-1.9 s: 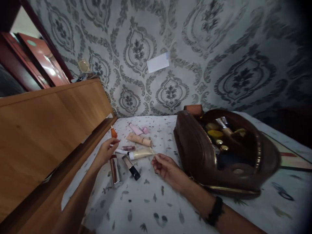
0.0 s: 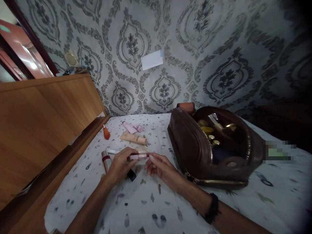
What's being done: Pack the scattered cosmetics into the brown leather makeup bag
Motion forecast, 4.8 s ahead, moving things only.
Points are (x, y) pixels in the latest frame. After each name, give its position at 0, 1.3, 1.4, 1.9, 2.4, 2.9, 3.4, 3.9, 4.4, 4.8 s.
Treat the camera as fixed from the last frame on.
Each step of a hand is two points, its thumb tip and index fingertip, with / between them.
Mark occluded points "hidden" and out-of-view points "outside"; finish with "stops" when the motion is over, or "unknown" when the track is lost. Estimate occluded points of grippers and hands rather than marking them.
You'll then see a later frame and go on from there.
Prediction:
pink lip gloss: (139, 156) (143, 155) (144, 156) (144, 149) (196, 125) (224, 113) (208, 116) (209, 115) (210, 115) (218, 114)
left hand: (136, 158)/(138, 154) (138, 156)/(136, 152) (137, 155)/(135, 151) (136, 147)/(133, 142) (181, 120)/(170, 113) (216, 110)/(214, 109) (203, 113)/(204, 113) (206, 115)/(206, 115) (207, 113)/(205, 117) (193, 110)/(195, 112)
right hand: (150, 155)/(145, 158) (154, 158)/(151, 153) (155, 160)/(151, 154) (157, 156)/(152, 152) (156, 156)/(150, 156) (159, 156)/(150, 157) (156, 156)/(148, 157) (154, 157)/(148, 158) (157, 156)/(149, 158) (156, 157)/(151, 157)

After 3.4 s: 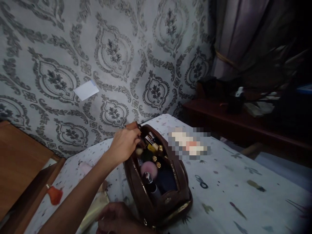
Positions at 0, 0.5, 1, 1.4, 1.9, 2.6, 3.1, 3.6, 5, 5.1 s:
slim white tube with black cap: outside outside outside outside outside (58, 231) (58, 220) outside (76, 227) (76, 227)
left hand: (136, 139)/(138, 138) (142, 138)/(142, 136) (141, 136)/(142, 139) (117, 149)/(123, 147) (56, 210)/(63, 203) outside/(53, 227) (54, 226)/(59, 221) (62, 227)/(72, 209) (70, 223)/(77, 207) (71, 216)/(77, 201)
right hand: (95, 226)/(98, 220) (95, 227)/(98, 220) (96, 227)/(98, 221) (95, 229)/(99, 220) (92, 233)/(93, 228) outside outside outside outside/(85, 233) outside/(86, 233)

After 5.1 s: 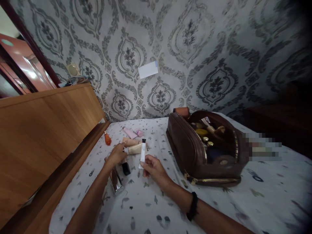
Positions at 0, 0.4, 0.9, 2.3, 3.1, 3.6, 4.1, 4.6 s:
silver bottle with red band: (115, 179) (115, 178) (122, 175) hidden hidden hidden hidden hidden
left hand: (124, 154)/(127, 148) (114, 154)/(113, 152) (120, 152)/(120, 153) (140, 149)/(137, 143) (139, 147)/(135, 144) (137, 149)/(133, 147) unknown
right hand: (139, 161)/(143, 163) (140, 161)/(142, 163) (140, 162)/(143, 164) (137, 172)/(139, 167) (138, 166)/(141, 166) (142, 160)/(142, 164) (142, 160)/(143, 159) (140, 161)/(141, 163)

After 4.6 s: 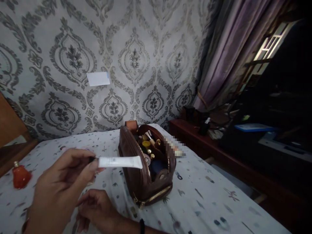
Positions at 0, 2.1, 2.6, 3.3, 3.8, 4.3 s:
pale yellow tube with white cap: (78, 182) (78, 182) (78, 182) (78, 182) (74, 182) (73, 186)

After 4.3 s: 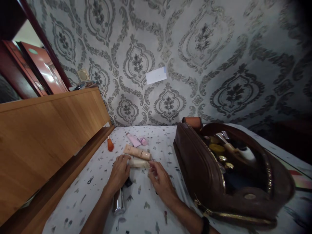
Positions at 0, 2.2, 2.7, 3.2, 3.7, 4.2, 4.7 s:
orange perfume bottle: (110, 145) (115, 147) stops
left hand: (127, 165)/(132, 160) (112, 143)/(111, 143) unknown

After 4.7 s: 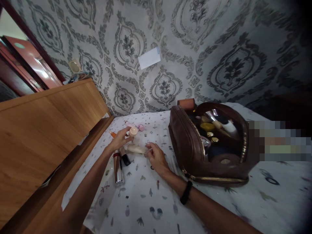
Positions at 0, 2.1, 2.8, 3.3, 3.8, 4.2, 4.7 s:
silver bottle with red band: (118, 167) hidden (208, 110) (209, 119) (217, 130) (221, 135) (226, 141)
pale yellow tube with white cap: (136, 150) (143, 151) stops
peach beige cosmetic tube: (132, 133) (150, 143) (150, 142) (151, 144) stops
right hand: (150, 152)/(145, 148) (149, 150)/(150, 143) stops

